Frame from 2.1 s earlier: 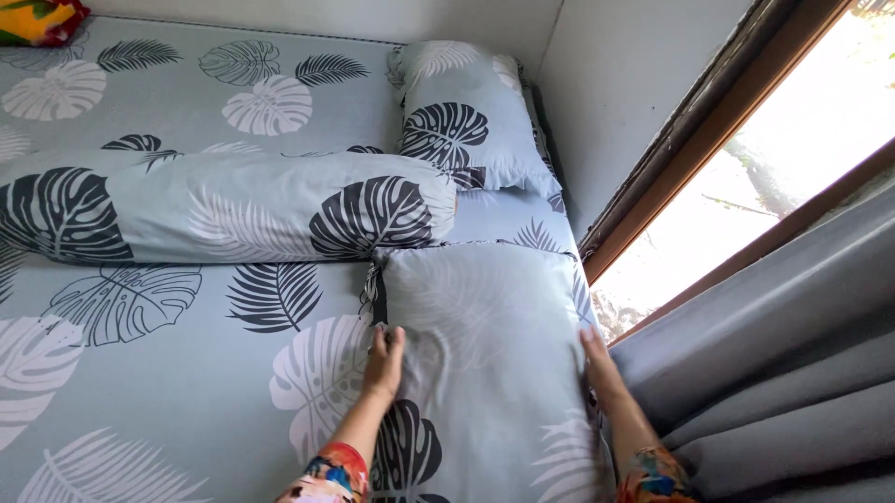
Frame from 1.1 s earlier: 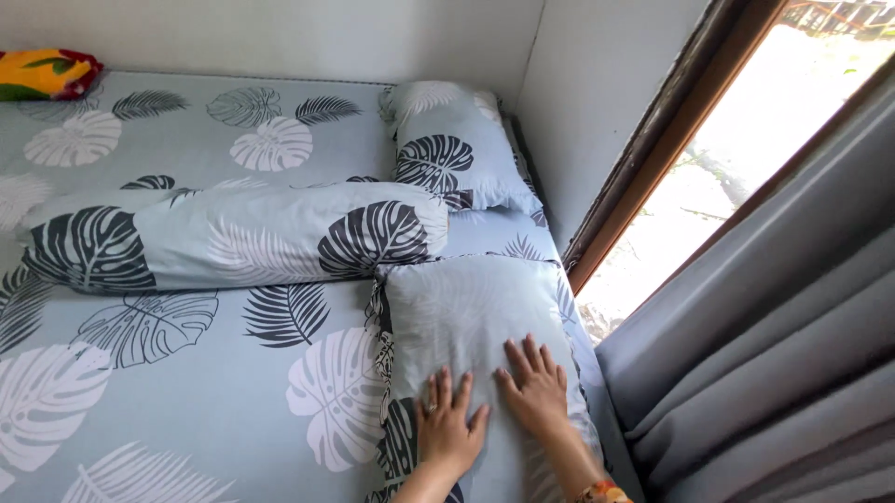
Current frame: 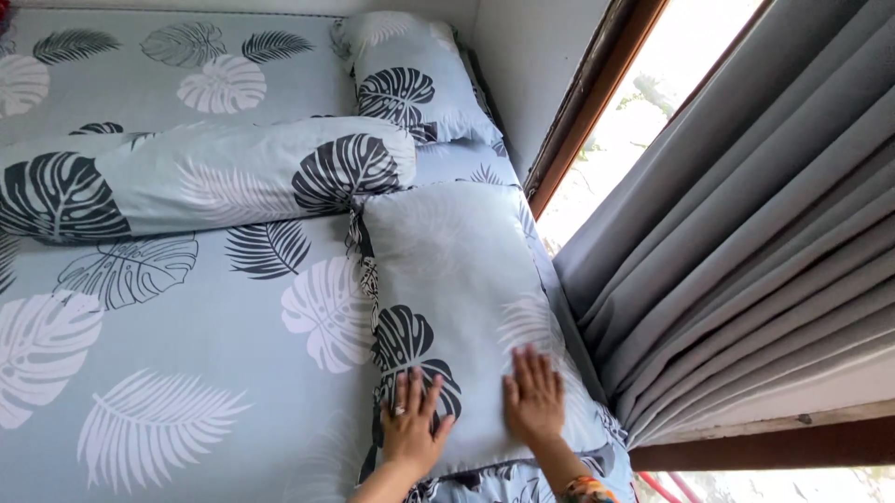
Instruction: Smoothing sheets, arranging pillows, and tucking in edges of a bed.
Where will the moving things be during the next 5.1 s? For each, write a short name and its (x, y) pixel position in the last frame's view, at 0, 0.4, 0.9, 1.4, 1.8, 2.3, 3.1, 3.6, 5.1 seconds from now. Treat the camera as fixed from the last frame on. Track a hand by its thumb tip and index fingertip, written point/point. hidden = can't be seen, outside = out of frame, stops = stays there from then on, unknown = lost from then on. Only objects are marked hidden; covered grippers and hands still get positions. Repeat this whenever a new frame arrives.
grey leaf-print pillow: (468, 324) (474, 322) (469, 326) (473, 325) (486, 309) stops
grey leaf-print ruffled bed sheet: (210, 286) (210, 286) (210, 286) (210, 286) (210, 286) (210, 286) (210, 286) (109, 351) (71, 344)
left hand: (453, 418)/(439, 377) (402, 410)/(398, 416) (389, 425)/(384, 431) (369, 442)/(366, 441) (327, 481)/(309, 467) outside outside outside outside
right hand: (507, 378)/(519, 347) (589, 383)/(593, 396) (596, 396)/(604, 404) (541, 396)/(565, 375) (476, 435)/(499, 402) (401, 492)/(416, 454) outside/(342, 496) outside outside

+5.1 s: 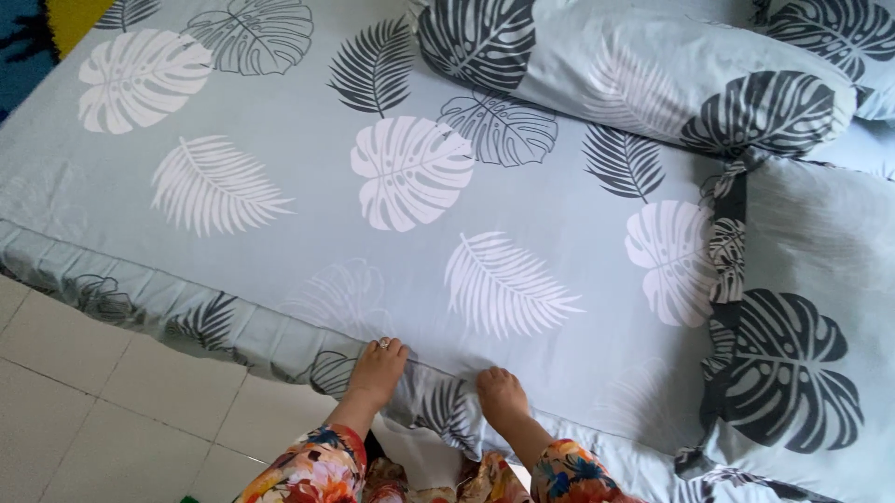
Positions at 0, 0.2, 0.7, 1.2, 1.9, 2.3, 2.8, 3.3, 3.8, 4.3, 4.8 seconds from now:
grey leaf-print ruffled bed sheet: (413, 189) (399, 186) (393, 185) (385, 181) (365, 179) (366, 177) (370, 161) (361, 153) (333, 152) (316, 154) (318, 146)
left hand: (393, 365)/(401, 354) (392, 358)/(397, 352) (367, 350)/(373, 344) (341, 350)/(350, 342) (311, 326)/(317, 322) (286, 309)/(294, 300) (278, 309)/(285, 304) (237, 297)/(247, 290) (186, 300)/(195, 294) (152, 297)/(166, 286) (150, 281)/(160, 277)
right hand: (477, 390)/(479, 383) (484, 390)/(481, 383) (442, 382)/(443, 370) (440, 386)/(435, 373) (372, 354)/(369, 341) (323, 327)/(332, 317) (309, 326)/(317, 317) (289, 309)/(290, 306) (238, 319)/(245, 311) (217, 314)/(222, 303) (205, 302)/(203, 289)

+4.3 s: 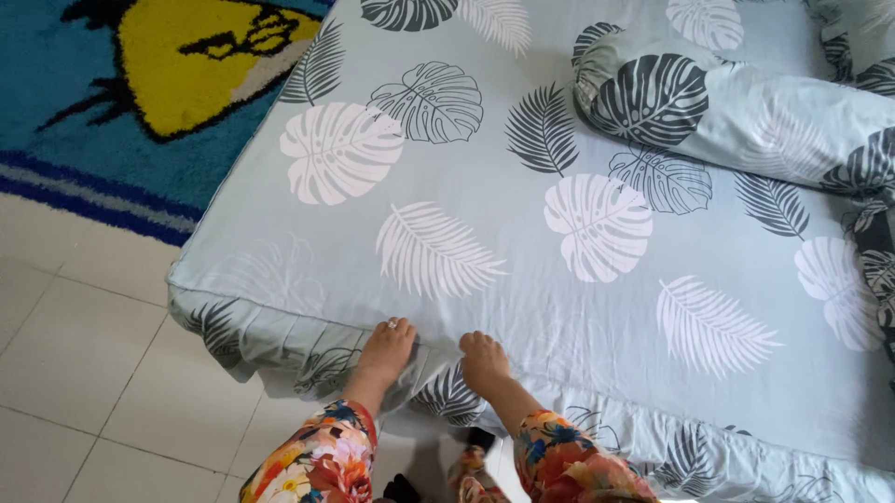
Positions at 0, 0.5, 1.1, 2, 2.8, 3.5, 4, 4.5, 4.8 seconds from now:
grey leaf-print ruffled bed sheet: (559, 210) (547, 202) (541, 200) (522, 190) (495, 197) (510, 157) (499, 135) (483, 151) (483, 151)
left hand: (403, 348)/(410, 337) (387, 332)/(392, 327) (364, 336)/(369, 331) (291, 312)/(295, 306) (230, 300)/(238, 295) (208, 296)/(221, 287) (174, 245)/(193, 226) (190, 251)/(216, 222) (199, 249)/(227, 225)
right hand: (465, 360)/(465, 349) (445, 349)/(437, 337) (411, 345)/(407, 337) (350, 331)/(354, 318) (307, 327)/(311, 320) (327, 325)/(328, 315) (293, 277)/(297, 268) (296, 272)/(300, 266) (301, 271)/(307, 266)

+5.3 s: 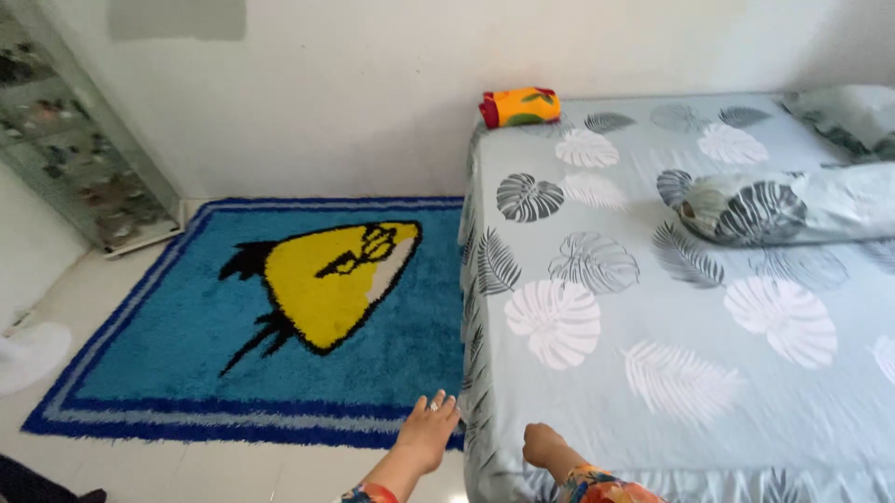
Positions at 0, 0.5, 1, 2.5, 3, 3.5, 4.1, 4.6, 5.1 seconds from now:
grey leaf-print ruffled bed sheet: (671, 279) (671, 279) (671, 279) (568, 308) (567, 297) (557, 290) (556, 277) (558, 273) (540, 257)
left hand: (436, 440)/(456, 411) (379, 450)/(410, 426) (391, 437)/(424, 425) (435, 431)/(443, 434) (440, 408)/(447, 408) (436, 394)/(443, 395) (431, 363)/(442, 366) (427, 352)/(434, 355) (424, 347)/(429, 348)
right hand: (527, 449)/(527, 443) (491, 496)/(497, 486) (454, 501)/(461, 488) (496, 498)/outside (441, 456)/(455, 457) (446, 451)/(448, 450) (435, 408)/(444, 400) (427, 388)/(441, 379) (429, 365)/(433, 361)

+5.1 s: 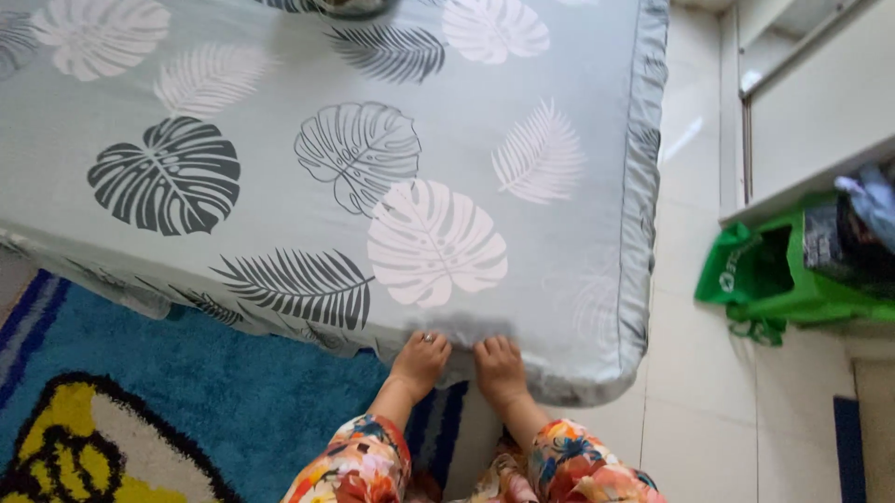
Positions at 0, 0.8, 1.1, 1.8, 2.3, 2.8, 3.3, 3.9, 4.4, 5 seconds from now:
grey leaf-print ruffled bed sheet: (364, 161) (373, 188) (372, 202) (357, 191) (346, 192) (315, 191) (304, 161) (264, 145) (256, 154) (270, 108)
left hand: (442, 361)/(444, 354) (456, 355)/(457, 351) (430, 353)/(437, 345) (394, 328)/(396, 325) (374, 338)/(379, 331) (305, 328)/(309, 325) (304, 326)/(307, 323) (226, 307)/(235, 298) (190, 310)/(198, 300) (209, 293)/(216, 291)
right hand: (482, 359)/(479, 353) (491, 355)/(490, 352) (480, 359)/(482, 356) (445, 339)/(448, 338) (428, 346)/(431, 340) (367, 342)/(371, 340) (356, 349)/(361, 346) (296, 325)/(297, 315) (269, 326)/(272, 317) (276, 305)/(276, 305)

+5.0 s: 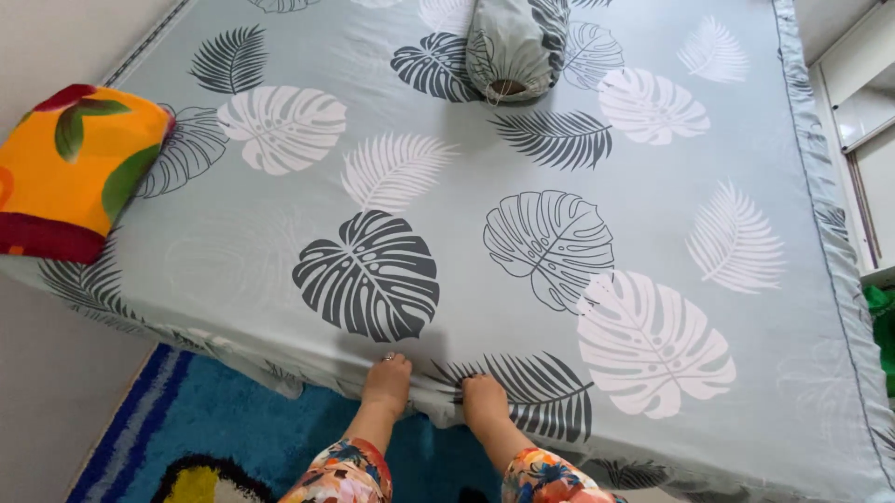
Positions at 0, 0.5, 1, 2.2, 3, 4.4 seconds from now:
grey leaf-print ruffled bed sheet: (468, 182) (468, 178) (451, 175) (428, 169) (429, 182) (325, 267)
left hand: (402, 376)/(406, 372) (401, 384)/(408, 376) (309, 364)/(330, 344) (240, 321)/(228, 326) (237, 321)/(234, 328) (235, 317)/(239, 313)
right hand: (473, 390)/(469, 389) (481, 386)/(479, 388) (388, 383)/(389, 366) (353, 362)/(358, 367) (376, 364)/(373, 366) (334, 342)/(332, 343)

